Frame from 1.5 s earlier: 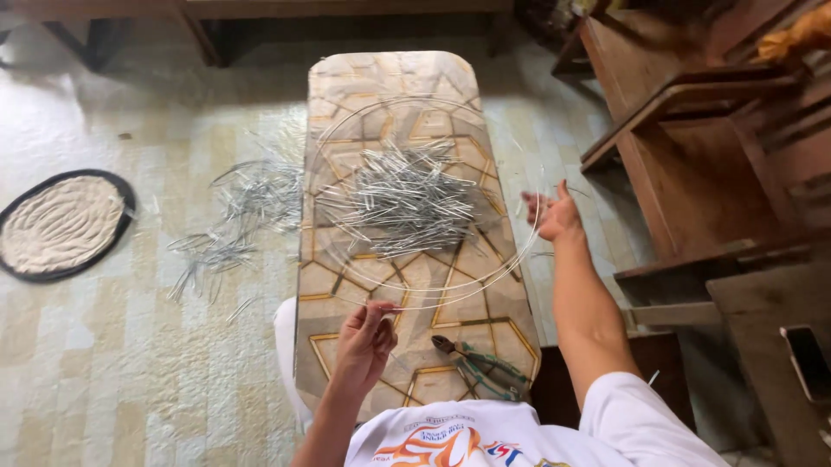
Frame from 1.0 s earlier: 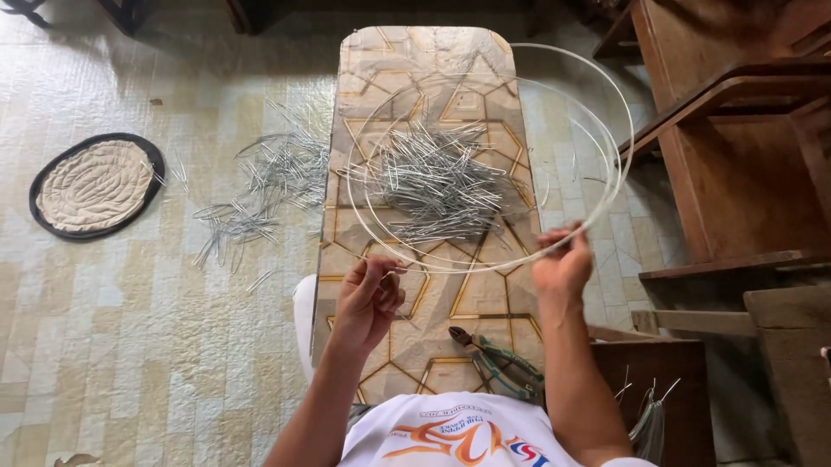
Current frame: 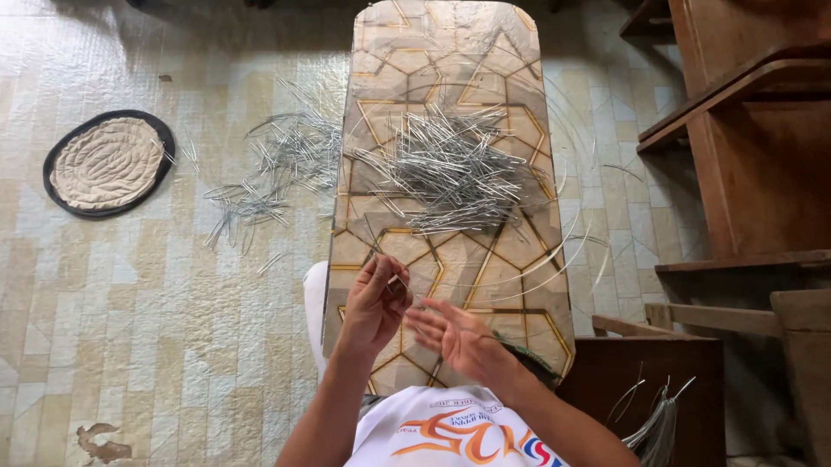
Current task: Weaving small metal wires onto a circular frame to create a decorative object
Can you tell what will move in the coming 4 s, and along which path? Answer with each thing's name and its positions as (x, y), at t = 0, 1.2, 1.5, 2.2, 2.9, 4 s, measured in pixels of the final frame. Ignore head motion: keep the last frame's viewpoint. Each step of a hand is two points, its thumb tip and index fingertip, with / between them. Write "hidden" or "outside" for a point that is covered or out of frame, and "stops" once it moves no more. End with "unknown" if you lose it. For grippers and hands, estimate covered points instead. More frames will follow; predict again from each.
large coil of silver wire: (470, 182) (442, 192) (441, 193) (440, 197) (447, 197) (449, 195)
small bunch of short wire pieces: (384, 263) (376, 278) (374, 281) (368, 285) (365, 277) hidden
left hand: (382, 260)/(396, 269) (353, 261)/(381, 253) (353, 264)/(382, 266) (346, 264)/(362, 288) (359, 281)/(388, 308) (456, 354)/(459, 347)
right hand: (442, 301)/(421, 300) (448, 338)/(443, 330) (446, 338)/(440, 337) (430, 344)/(428, 325) (429, 328)/(424, 325) (434, 348)/(430, 338)

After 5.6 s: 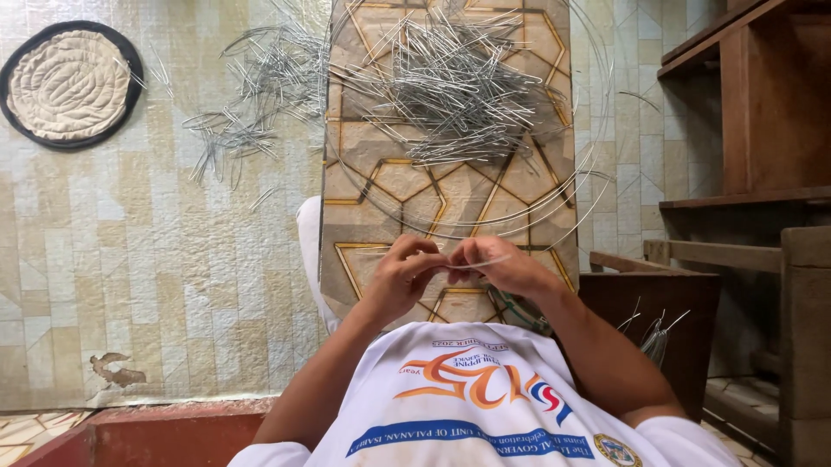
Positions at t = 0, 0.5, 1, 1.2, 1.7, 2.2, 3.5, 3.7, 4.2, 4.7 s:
left hand: (443, 266)/(449, 262) (444, 269)/(453, 272) (444, 270)/(448, 273) (443, 271)/(449, 272) (440, 271)/(447, 272) (439, 268)/(444, 270) (448, 263)/(451, 264) (448, 263)/(452, 265) (441, 247)/(446, 246) (457, 242)/(457, 245)
right hand: (458, 243)/(448, 273) (448, 283)/(465, 287) (446, 284)/(458, 294) (448, 286)/(455, 295) (445, 280)/(452, 290) (446, 276)/(451, 289) (453, 271)/(453, 279) (453, 271)/(454, 279) (466, 272)/(453, 251) (474, 254)/(469, 243)

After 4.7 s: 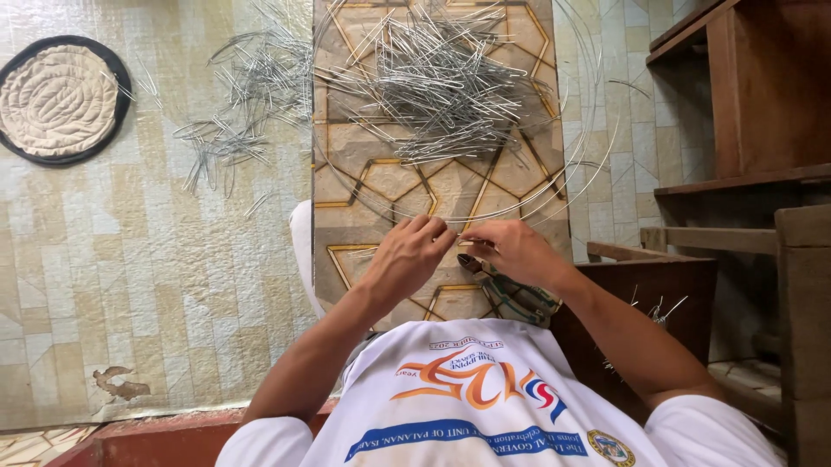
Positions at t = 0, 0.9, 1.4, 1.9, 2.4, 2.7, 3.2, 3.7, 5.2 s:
left hand: (448, 239)/(447, 242) (449, 250)/(451, 249) (428, 249)/(425, 254) (421, 255)/(414, 256) (418, 247)/(405, 249) (417, 251)/(404, 255) (417, 256)/(409, 255) (438, 258)/(433, 259) (431, 260)/(439, 259)

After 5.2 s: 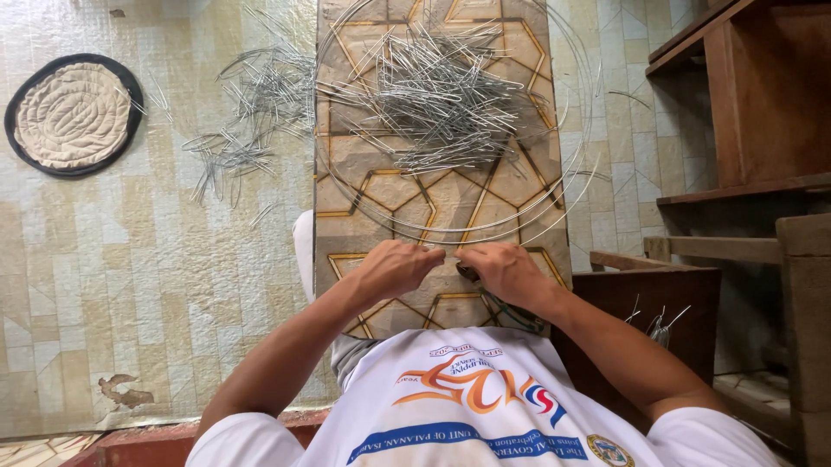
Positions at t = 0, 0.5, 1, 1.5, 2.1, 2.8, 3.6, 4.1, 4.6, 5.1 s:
large coil of silver wire: (460, 117) (458, 114) (454, 120) (444, 124) (446, 127) (448, 124) stops
green-handled cutting pliers: (506, 304) (506, 304) (506, 304) (489, 285) (494, 294) (491, 289) (491, 279) (489, 278) (496, 288) (495, 288)
small bunch of short wire pieces: (360, 255) (360, 255) (360, 255) (360, 255) (369, 255) (374, 254) (382, 253) stops
left hand: (428, 264)/(437, 264) (438, 270)/(439, 270) (442, 259)/(440, 261) (441, 254)/(438, 251) (443, 256)/(444, 256) (446, 258)/(451, 258) (451, 262)/(455, 262) (448, 264)/(465, 247) (475, 272)/(492, 257) (475, 269)/(489, 257)
right hand: (468, 260)/(459, 258) (464, 263)/(457, 265) (468, 255)/(465, 255) (488, 314)/(502, 290) (504, 300)/(503, 304) (499, 296)/(501, 300) (473, 301)/(490, 298) (470, 301)/(485, 307) (475, 304)/(488, 305) (480, 303)/(490, 303)

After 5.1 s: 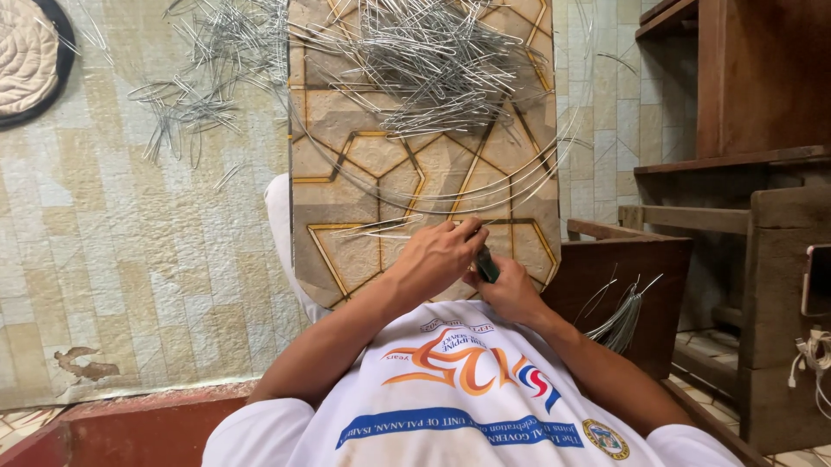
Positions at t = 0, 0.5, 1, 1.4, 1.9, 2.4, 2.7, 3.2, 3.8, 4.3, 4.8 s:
large coil of silver wire: (436, 80) (436, 80) (436, 80) (436, 80) (436, 80) (436, 80) (444, 61) (442, 44) (448, 42) (430, 38) (452, 35)
green-handled cutting pliers: (484, 263) (482, 272) (495, 288) stops
left hand: (466, 246)/(481, 234) (443, 240)/(457, 235) (435, 260)/(450, 259) (432, 212)/(466, 194) (485, 200)/(484, 191) (485, 239)/(488, 223) (466, 248)/(464, 246) (449, 250)/(450, 238) (424, 225)/(437, 223) (411, 224)/(430, 218) (419, 225)/(438, 221)
right hand: (468, 279)/(478, 278) (486, 289)/(490, 259) (509, 235)/(507, 212) (503, 228)/(506, 226) (495, 235)/(499, 228) (547, 213)/(566, 182) (604, 80)/(604, 94) (601, 69)/(594, 69) (515, 150)/(514, 149) (462, 152)/(459, 151) (495, 153)/(493, 150)

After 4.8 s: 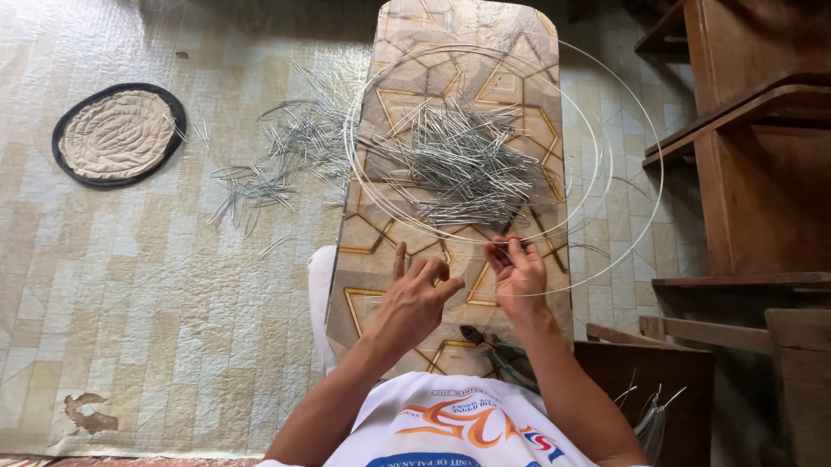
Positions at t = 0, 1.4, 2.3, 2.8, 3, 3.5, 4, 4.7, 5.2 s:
large coil of silver wire: (483, 149) (480, 159) (473, 162) (479, 163) (475, 164) (475, 160) (477, 164) stops
small bunch of short wire pieces: hidden (428, 295) (410, 260) (399, 240) (400, 250) (399, 253) (392, 250) (393, 245) (391, 229)
left hand: (444, 289)/(461, 287) (425, 289)/(435, 286) (428, 286)/(435, 278) (386, 225)/(399, 205) (381, 223)/(398, 205) (374, 223)/(399, 220) (373, 222)/(390, 232) (378, 223)/(389, 240) (385, 236)/(405, 269)
right hand: (514, 241)/(512, 238) (479, 364)/(476, 369) (473, 291)/(467, 283) (467, 306)/(459, 297) (461, 313)/(452, 306) (460, 316)/(453, 311) (461, 319)/(453, 315) (426, 305)/(424, 298) (432, 298)/(432, 299)

